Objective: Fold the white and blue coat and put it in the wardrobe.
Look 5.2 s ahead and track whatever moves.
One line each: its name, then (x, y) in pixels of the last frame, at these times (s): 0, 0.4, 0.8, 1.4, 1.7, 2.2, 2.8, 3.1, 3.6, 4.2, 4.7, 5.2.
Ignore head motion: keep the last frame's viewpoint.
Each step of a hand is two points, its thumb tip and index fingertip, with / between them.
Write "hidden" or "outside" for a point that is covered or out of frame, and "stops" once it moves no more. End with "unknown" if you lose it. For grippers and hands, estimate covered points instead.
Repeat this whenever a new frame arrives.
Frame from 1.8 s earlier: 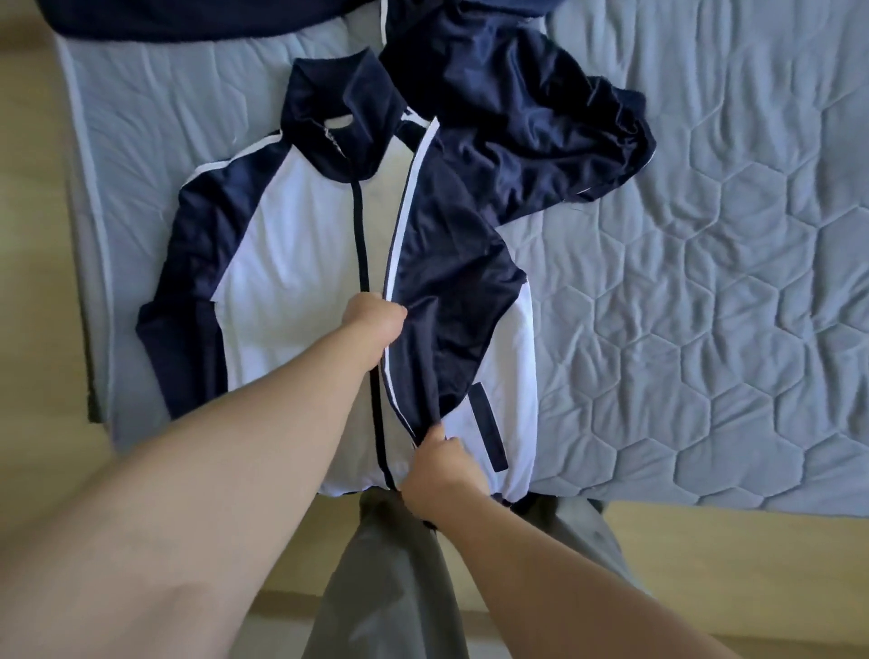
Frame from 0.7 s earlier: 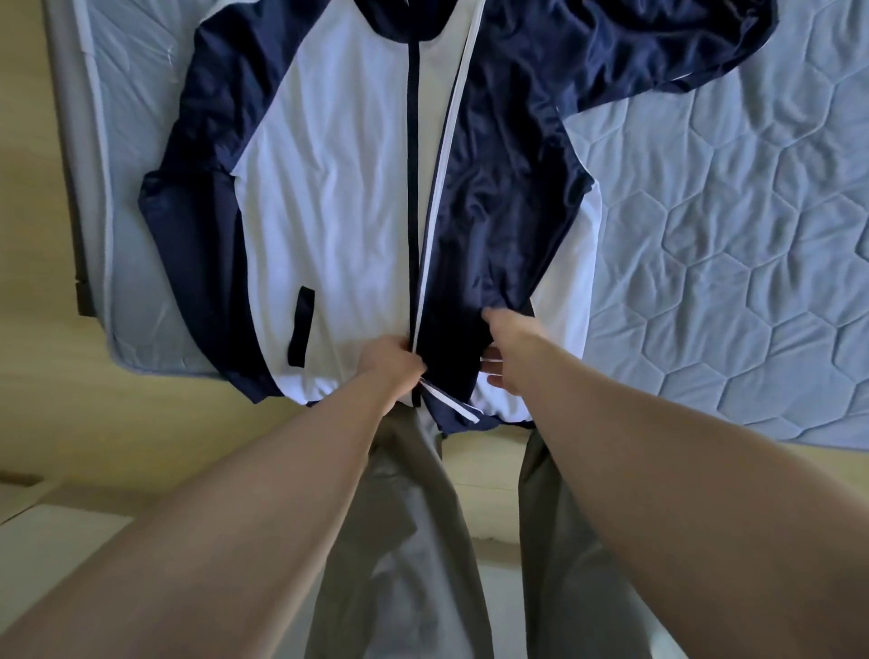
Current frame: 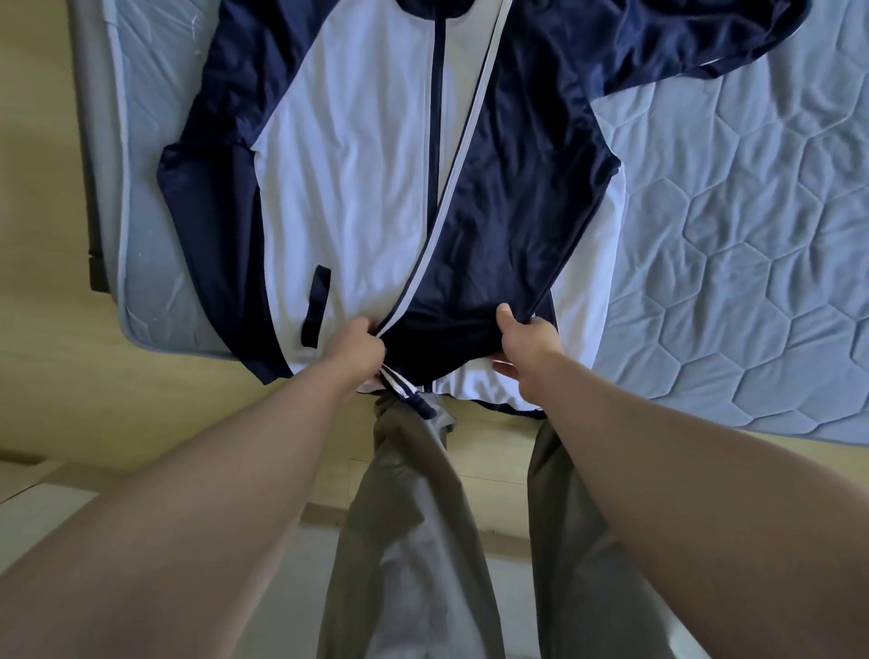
white and navy zip coat: (428, 190) (429, 192) (430, 194) (459, 186) (458, 184) (430, 181) (386, 149) (311, 102) (427, 170) (433, 164) (441, 173) (447, 182)
left hand: (371, 347)/(383, 335) (352, 369)/(365, 358) (341, 377)/(354, 377) (493, 68)/(481, 93) (459, 87)/(450, 110) (193, 225)/(227, 256) (122, 153)/(141, 146) (135, 19)/outside (320, 184)/(326, 192) (322, 137)/(320, 140) (323, 142)/(333, 148) (289, 154)/(267, 160)
right hand: (503, 305)/(498, 322) (509, 314)/(501, 333) (504, 315)/(498, 332) (593, 173)/(577, 186) (598, 171)/(593, 195) (366, 242)/(368, 238) (273, 159)/(281, 180) (342, 90)/(329, 128) (445, 192)/(431, 186) (517, 200)/(505, 144) (449, 356)/(490, 339) (516, 228)/(521, 219)

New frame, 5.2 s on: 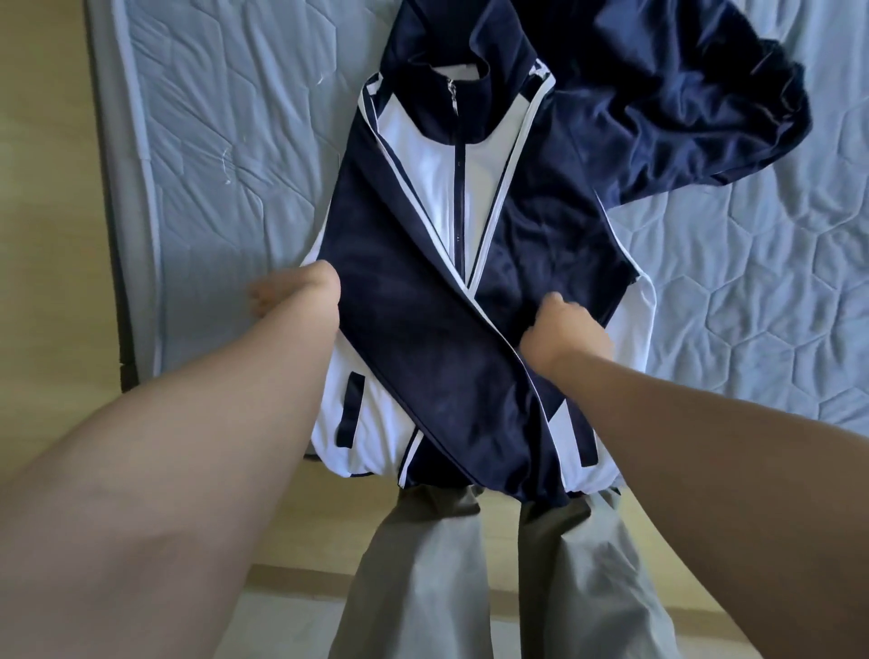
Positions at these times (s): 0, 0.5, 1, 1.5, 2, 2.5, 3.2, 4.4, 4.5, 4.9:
white and navy zip coat: (468, 279) (466, 283) (444, 190) (454, 283) (457, 307) (453, 307) (457, 310) (471, 302) (479, 303) (472, 302)
left hand: (317, 268)/(294, 271) (386, 83)/(374, 103) outside (347, 331)/(367, 321) (364, 406)/(374, 373) (327, 409)/(316, 414) (356, 244)/(343, 204) (461, 299)/(448, 262) (467, 331)/(468, 283) (503, 339)/(472, 286)
right hand: (543, 331)/(547, 320) (537, 80)/(560, 99) outside (544, 311)/(531, 292) (527, 409)/(507, 365) (587, 402)/(596, 404) (574, 251)/(584, 224) (592, 220)/(644, 232) (594, 234)/(635, 256) (591, 292)/(606, 295)

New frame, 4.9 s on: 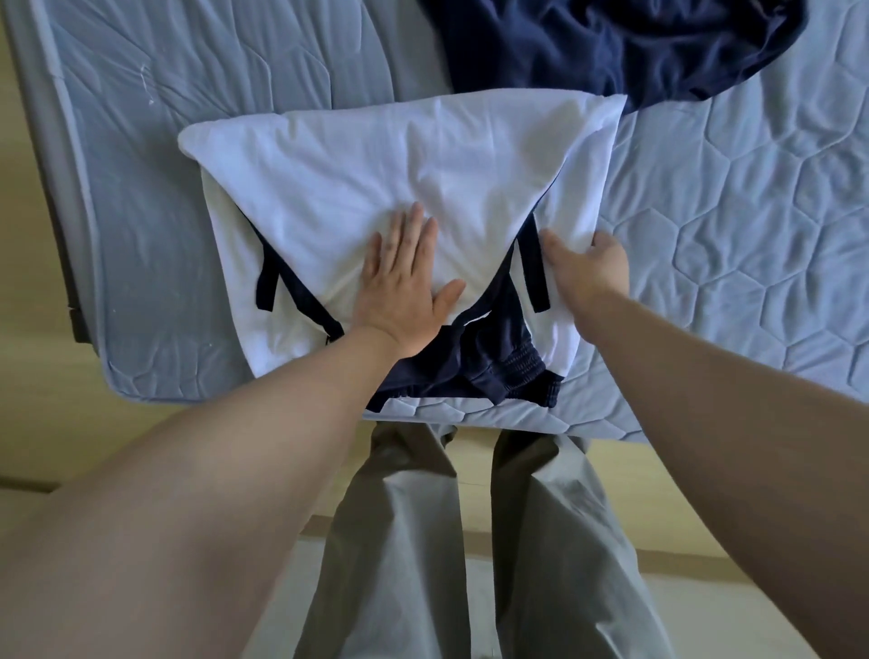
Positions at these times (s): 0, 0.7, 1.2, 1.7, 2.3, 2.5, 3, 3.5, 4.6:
white and navy zip coat: (421, 238) (328, 259) (294, 268) (279, 271) (293, 267) (296, 259) (289, 249) (302, 250) (309, 243)
left hand: (455, 278)/(423, 220) (374, 299)/(393, 309) (302, 372)/(297, 358) (276, 363)/(278, 356) (195, 162)/(221, 198) (183, 139)/(201, 155) (155, 133)/(152, 154) (220, 182)/(222, 211) (240, 347)/(295, 301)
right hand: (547, 225)/(567, 230) (345, 216)/(367, 183) (226, 226)/(263, 176) (172, 177)/(193, 199) (289, 162)/(275, 107) (302, 150)/(321, 93) (308, 138)/(330, 86) (313, 164)/(365, 96) (405, 332)/(354, 288)

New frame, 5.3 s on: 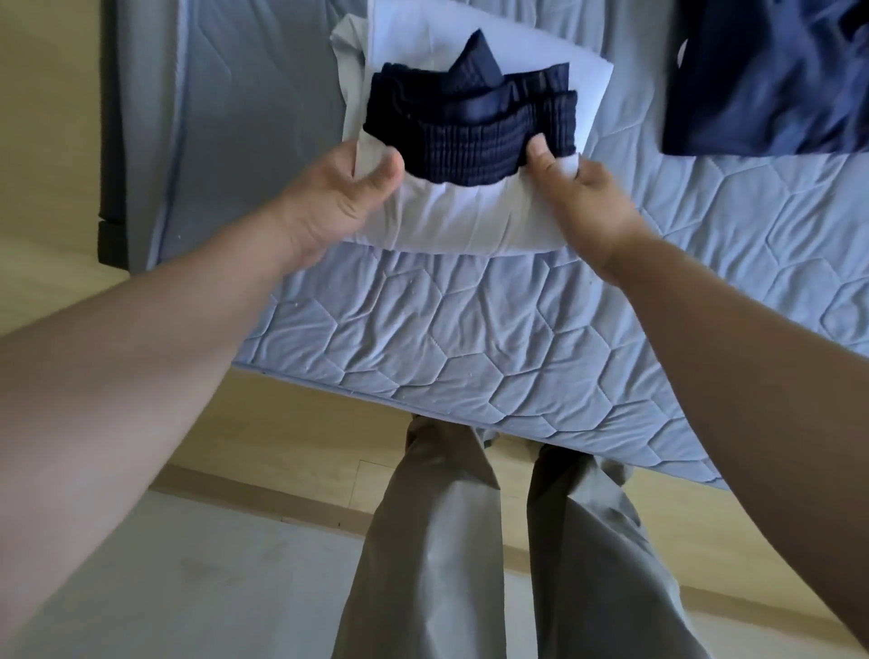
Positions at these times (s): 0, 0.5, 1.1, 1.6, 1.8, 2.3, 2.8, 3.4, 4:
white and navy zip coat: (468, 156) (449, 171) (447, 180) (447, 189) (445, 200) outside hidden hidden hidden
left hand: (419, 150)/(421, 181) (409, 140)/(359, 207) (447, 181)/(452, 46) (424, 160)/(392, 117) (419, 192)/(400, 105) outside unknown
right hand: (529, 137)/(517, 179) (524, 114)/(520, 135) (529, 167)/(530, 107) (488, 164)/(508, 110) (497, 184)/(483, 124) outside unknown

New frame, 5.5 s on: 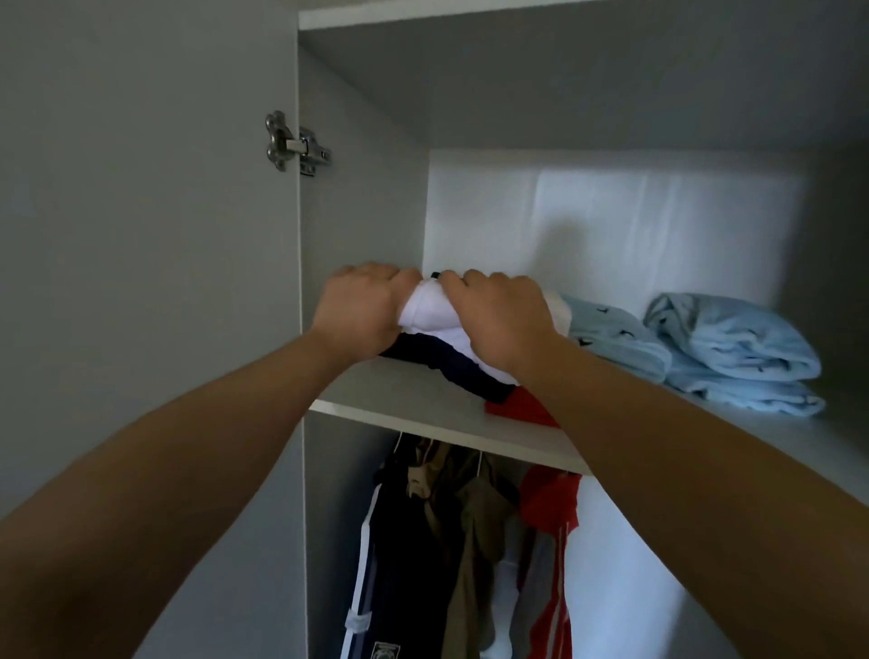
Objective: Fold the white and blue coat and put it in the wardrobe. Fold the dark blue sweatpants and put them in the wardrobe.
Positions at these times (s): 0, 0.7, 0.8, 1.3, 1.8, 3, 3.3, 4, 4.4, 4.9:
white and navy zip coat: (441, 333) (411, 375) (415, 378) (403, 371) (414, 372) hidden hidden hidden hidden hidden
left hand: (391, 322)/(402, 298) (395, 321)/(405, 316) (417, 333)/(416, 331) (391, 338)/(386, 334) (403, 331)/(397, 328) unknown
right hand: (472, 320)/(454, 279) (415, 343)/(425, 350) (426, 345)/(440, 356) (417, 372)/(433, 354) (450, 349)/(449, 355) unknown

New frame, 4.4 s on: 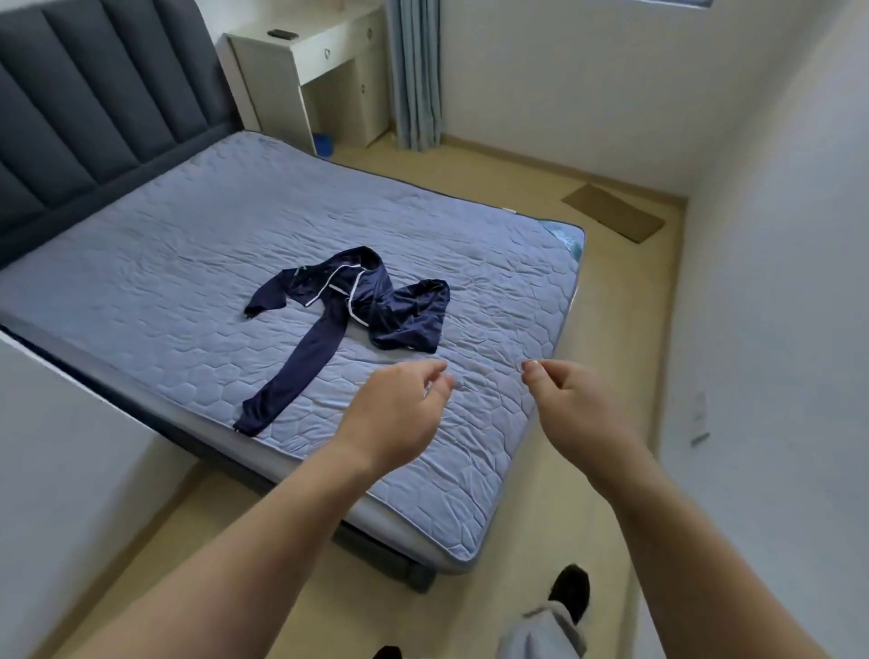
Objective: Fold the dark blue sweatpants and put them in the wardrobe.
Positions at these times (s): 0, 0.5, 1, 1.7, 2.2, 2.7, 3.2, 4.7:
dark blue sweatpants: (401, 310) (401, 310) (401, 310) (408, 312) (421, 264) (473, 265) (455, 207) (394, 175)
left hand: (448, 374)/(444, 359) (528, 309)/(515, 310) (462, 325)/(456, 328) (430, 335)/(432, 335) (435, 255)/(435, 249) (450, 199)/(455, 186) (429, 187)/(405, 167) (424, 41)/(394, 3)
right hand: (530, 356)/(527, 383) (568, 280)/(585, 294) (494, 295)/(487, 298) (479, 312)/(479, 319) (469, 268)/(462, 263) (464, 238)/(471, 234) (455, 103)/(441, 104) outside/(446, 11)

